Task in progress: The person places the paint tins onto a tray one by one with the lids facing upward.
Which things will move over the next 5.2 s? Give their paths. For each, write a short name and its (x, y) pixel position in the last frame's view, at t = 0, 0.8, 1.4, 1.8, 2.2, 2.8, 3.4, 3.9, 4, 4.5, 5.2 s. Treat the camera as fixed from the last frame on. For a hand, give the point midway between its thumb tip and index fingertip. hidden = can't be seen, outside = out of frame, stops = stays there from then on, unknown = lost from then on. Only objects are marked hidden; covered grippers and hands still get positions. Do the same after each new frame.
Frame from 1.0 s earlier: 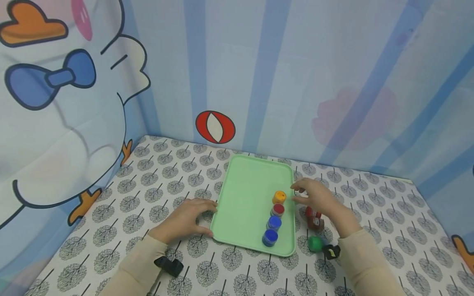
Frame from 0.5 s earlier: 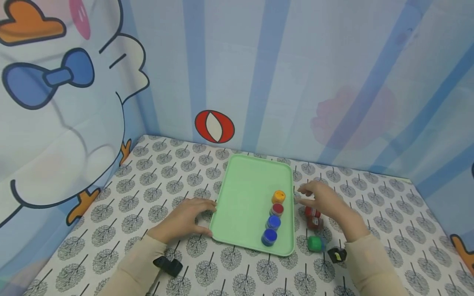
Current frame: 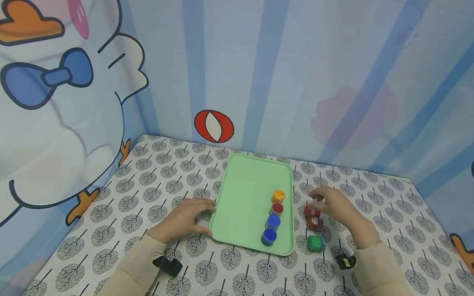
red paint tin: (310, 210) (310, 210) (312, 211) (312, 210) (311, 209) (311, 207) (313, 207) (313, 204) (313, 204) (310, 203) (301, 204)
right hand: (303, 196) (308, 203) (308, 206) (307, 206) (305, 205) (305, 203) (307, 200) (306, 197) (305, 197) (303, 198) (293, 199)

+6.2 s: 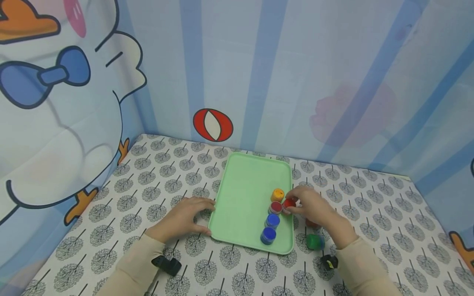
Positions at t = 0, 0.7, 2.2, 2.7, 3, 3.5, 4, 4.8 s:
right hand: (281, 201) (279, 203) (291, 198) (302, 203) (308, 207) (311, 213) stops

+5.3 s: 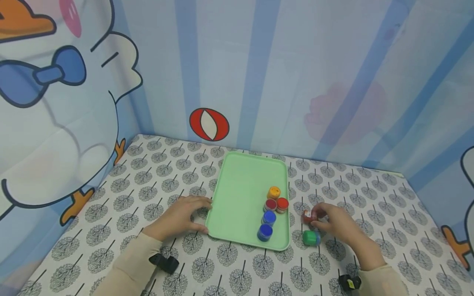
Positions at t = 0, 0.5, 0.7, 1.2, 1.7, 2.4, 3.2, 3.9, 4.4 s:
brown paint tin: (310, 217) (309, 217) (308, 216) (307, 215) (298, 213) (286, 215) (283, 217) stops
right hand: (305, 214) (303, 211) (301, 210) (299, 210) (291, 209) (280, 211) stops

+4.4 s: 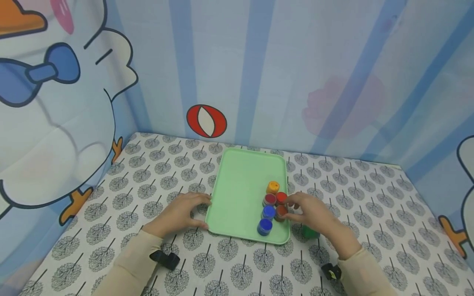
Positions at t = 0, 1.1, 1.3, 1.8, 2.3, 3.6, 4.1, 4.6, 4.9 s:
green paint tin: (310, 233) (310, 233) (310, 233) (311, 231) (313, 228) (303, 223) (295, 224) (290, 225) (288, 225)
right hand: (280, 206) (301, 211) (304, 215) (306, 224) (307, 225) (297, 216) (289, 217) (285, 217) (283, 218)

